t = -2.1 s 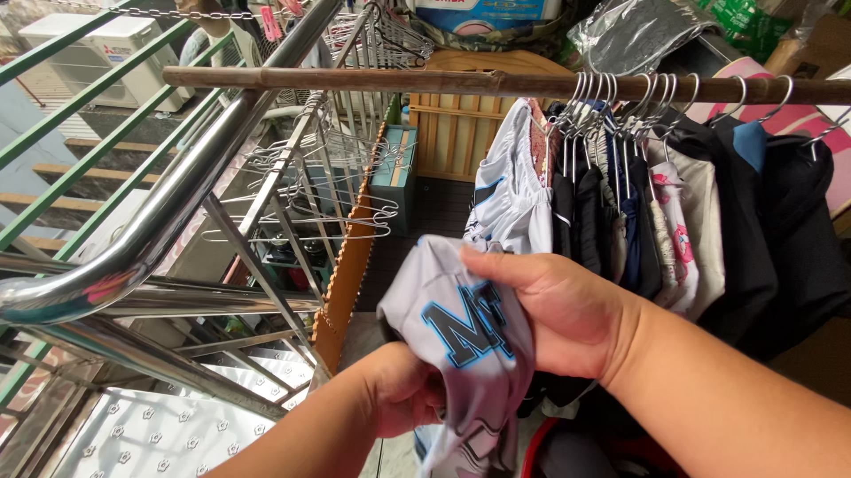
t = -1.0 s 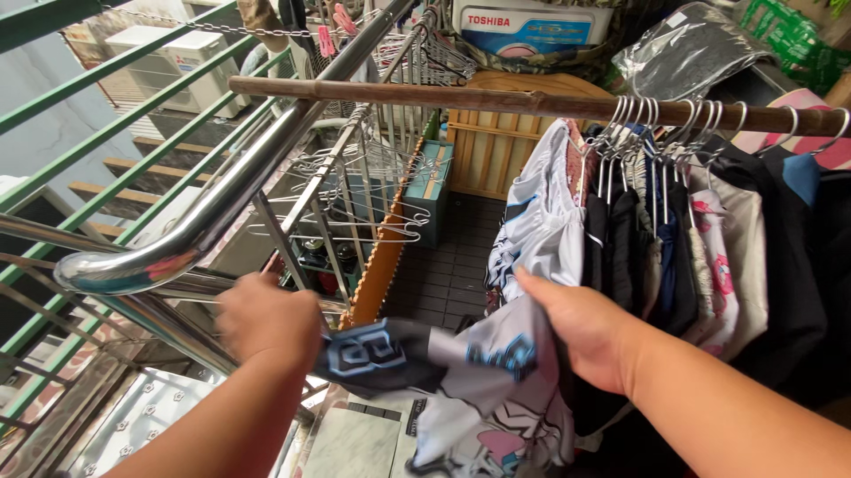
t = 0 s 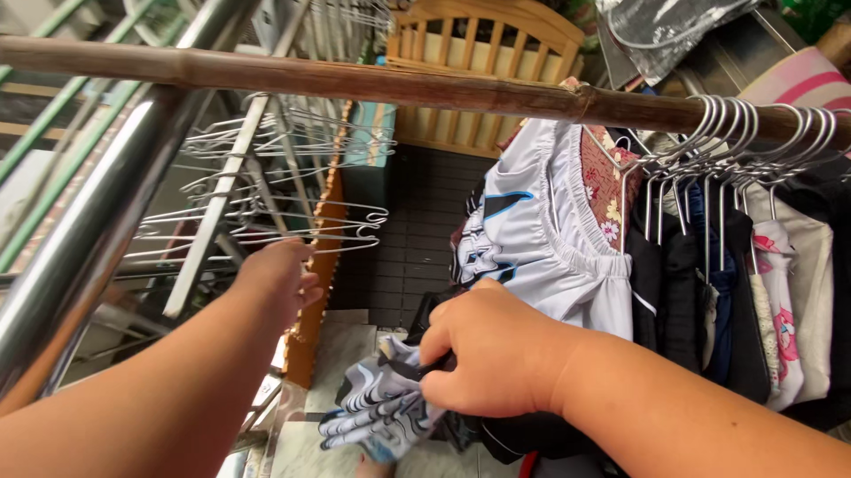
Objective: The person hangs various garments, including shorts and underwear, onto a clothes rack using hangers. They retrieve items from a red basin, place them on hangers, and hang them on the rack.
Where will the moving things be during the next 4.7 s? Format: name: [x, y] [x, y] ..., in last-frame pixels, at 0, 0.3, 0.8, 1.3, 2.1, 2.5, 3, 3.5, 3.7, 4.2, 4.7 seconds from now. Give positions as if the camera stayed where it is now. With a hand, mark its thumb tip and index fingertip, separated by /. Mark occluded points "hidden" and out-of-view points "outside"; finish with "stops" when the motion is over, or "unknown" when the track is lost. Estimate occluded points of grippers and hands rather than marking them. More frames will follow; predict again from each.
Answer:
grey MOLLY printed jersey: [386, 398] [382, 305] [402, 307] [432, 382] outside outside outside outside outside outside [394, 476]
metal wire hanger: [273, 250] [266, 258] [290, 269] [294, 287] [341, 314] [416, 381] [407, 445] [385, 399] [419, 383] [387, 323] [323, 317]
left hand: [308, 251]/[304, 243] [282, 240]/[280, 237] [271, 249]/[256, 242] [291, 268]/[269, 270] [284, 332]/[297, 345] [375, 383]/[373, 405] [379, 421]/[376, 418] [390, 369]/[389, 371] [405, 369]/[395, 373] [264, 362]/[271, 353] [238, 405]/[245, 386]
right hand: [434, 386]/[432, 370] [415, 343]/[409, 341] [430, 334]/[431, 332] [476, 366]/[471, 355] outside outside [619, 457]/[614, 428] [607, 378]/[594, 331] [563, 399]/[570, 392] [579, 373]/[570, 377] [625, 306]/[610, 272]

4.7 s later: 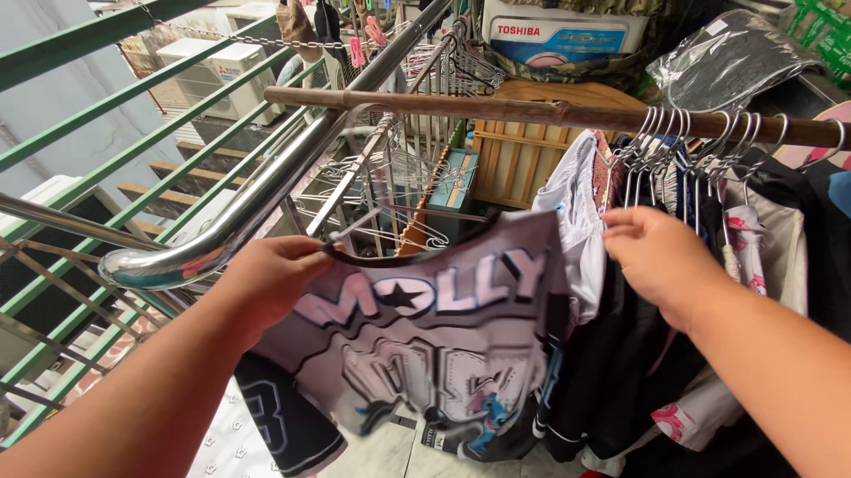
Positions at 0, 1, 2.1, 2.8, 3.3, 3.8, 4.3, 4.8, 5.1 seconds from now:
grey MOLLY printed jersey: [419, 339] [477, 271] [523, 224] stops
metal wire hanger: [386, 212] [493, 151] hidden hidden hidden hidden hidden hidden [555, 197]
left hand: [329, 255]/[332, 256] [471, 204]/[469, 210] outside outside outside outside outside outside outside
right hand: [603, 240]/[597, 223] [553, 335]/[552, 331] outside outside outside outside outside outside outside

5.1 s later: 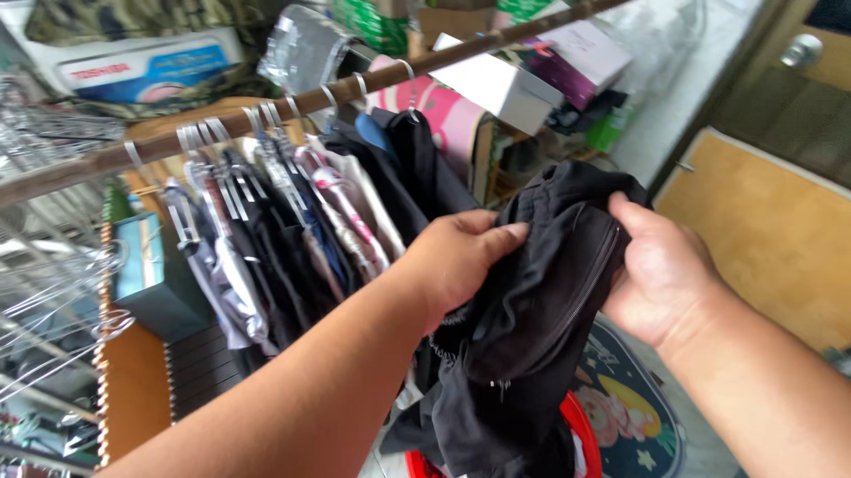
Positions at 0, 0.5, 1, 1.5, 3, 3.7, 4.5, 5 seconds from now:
black elastic-waist shorts: [532, 305] [442, 339] [262, 419] [127, 419] [92, 367] [112, 362] [143, 393] [139, 420]
metal wire hanger: hidden hidden hidden hidden outside [16, 391] [47, 404] outside
left hand: [525, 230]/[529, 241] [403, 262]/[425, 257] [204, 315]/[264, 298] outside [15, 353]/[18, 351] outside [34, 424]/[58, 438] outside
right hand: [606, 194]/[555, 201] [541, 213]/[498, 234] [297, 306]/[280, 286] [224, 376]/[262, 360] [86, 319]/[95, 310] [137, 319]/[149, 311] [181, 340]/[200, 326] [179, 369]/[187, 339]

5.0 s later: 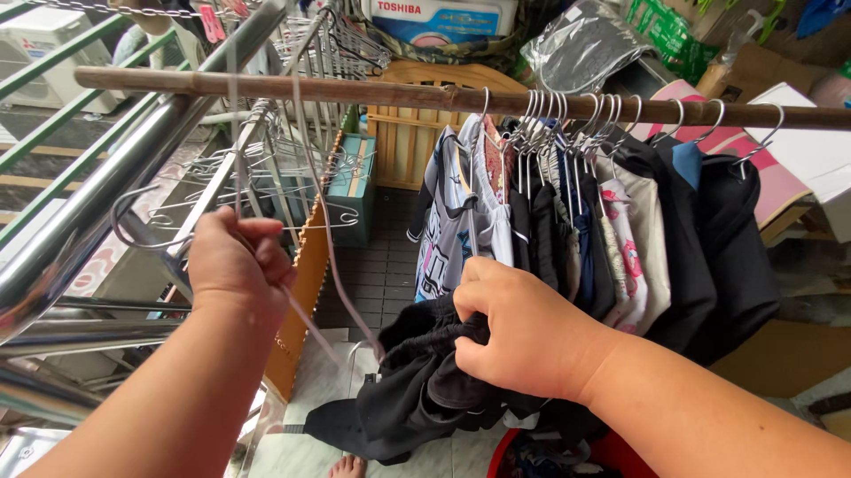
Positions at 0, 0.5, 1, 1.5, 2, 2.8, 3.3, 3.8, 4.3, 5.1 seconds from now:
black elastic-waist shorts: [419, 378] [409, 407] [407, 384] [355, 356] [311, 316] [330, 378] [326, 360] [342, 371] [314, 373] [364, 333]
metal wire hanger: [273, 219] [350, 293] [404, 273] [322, 232] [247, 140] [330, 219] [275, 286] [313, 302] [280, 335] [340, 215]
left hand: [234, 215]/[269, 228] [314, 315]/[329, 351] [396, 262]/[373, 279] [304, 264]/[330, 254] [278, 140]/[266, 193] [325, 225]/[336, 231] [271, 293]/[286, 297] [299, 314]/[316, 313] [286, 342]/[296, 344] [175, 251]/[187, 223]
right hand: [462, 350]/[480, 326] [486, 300]/[511, 285] [507, 262]/[541, 262] [478, 210]/[490, 178] [465, 224]/[464, 221] [340, 352]/[341, 328] [465, 326]/[481, 301] [458, 249]/[516, 263] [453, 279]/[468, 241] [459, 267]/[479, 278]

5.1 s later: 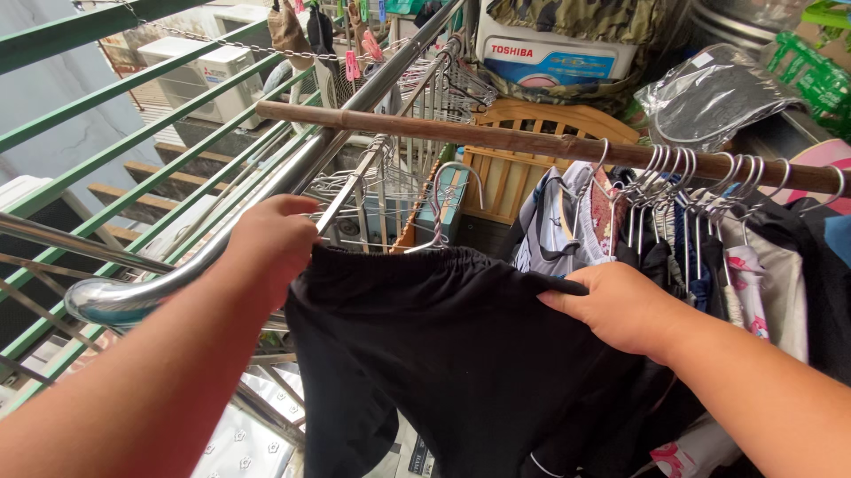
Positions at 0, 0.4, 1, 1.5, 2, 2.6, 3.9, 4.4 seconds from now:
black elastic-waist shorts: [445, 345] [482, 336] [484, 279] [469, 329] [369, 338] [467, 293] hidden hidden
metal wire hanger: [439, 239] [457, 219] [514, 181] [443, 231] [385, 223] [484, 192] hidden hidden
left hand: [308, 253]/[318, 233] [382, 254]/[381, 274] [520, 450]/[507, 453] [395, 256]/[380, 254] [367, 239]/[356, 242] [478, 239]/[477, 228] outside outside
right hand: [540, 299]/[557, 313] [548, 289]/[556, 312] [573, 268]/[579, 300] [591, 266]/[596, 286] [550, 289]/[551, 276] [541, 378]/[541, 381] outside outside

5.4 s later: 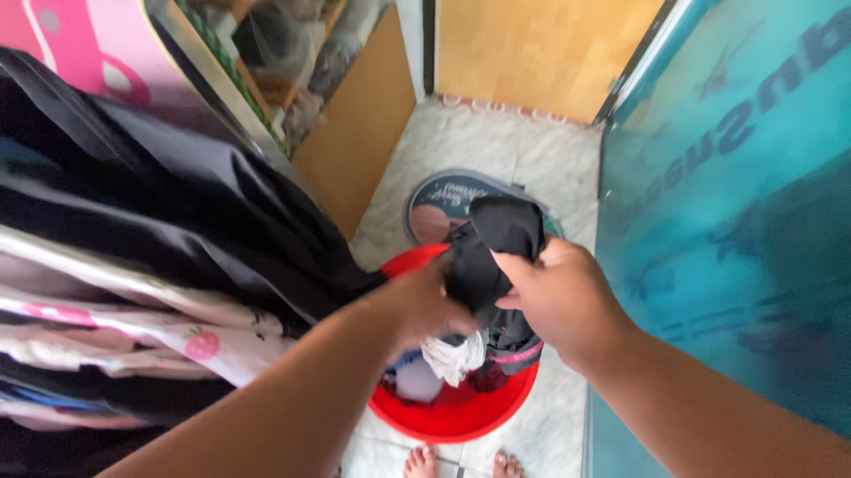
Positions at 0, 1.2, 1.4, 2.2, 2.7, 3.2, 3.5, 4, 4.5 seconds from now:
black trousers with pockets: [495, 272] [464, 233] [485, 286] outside outside hidden hidden hidden outside
left hand: [473, 320]/[473, 285] [362, 181]/[348, 112] [405, 161]/[419, 103] outside/[68, 418] unknown
right hand: [497, 249]/[489, 253] [519, 50]/[490, 64] [397, 117]/[373, 155] [41, 279]/[134, 299] outside outside outside outside outside

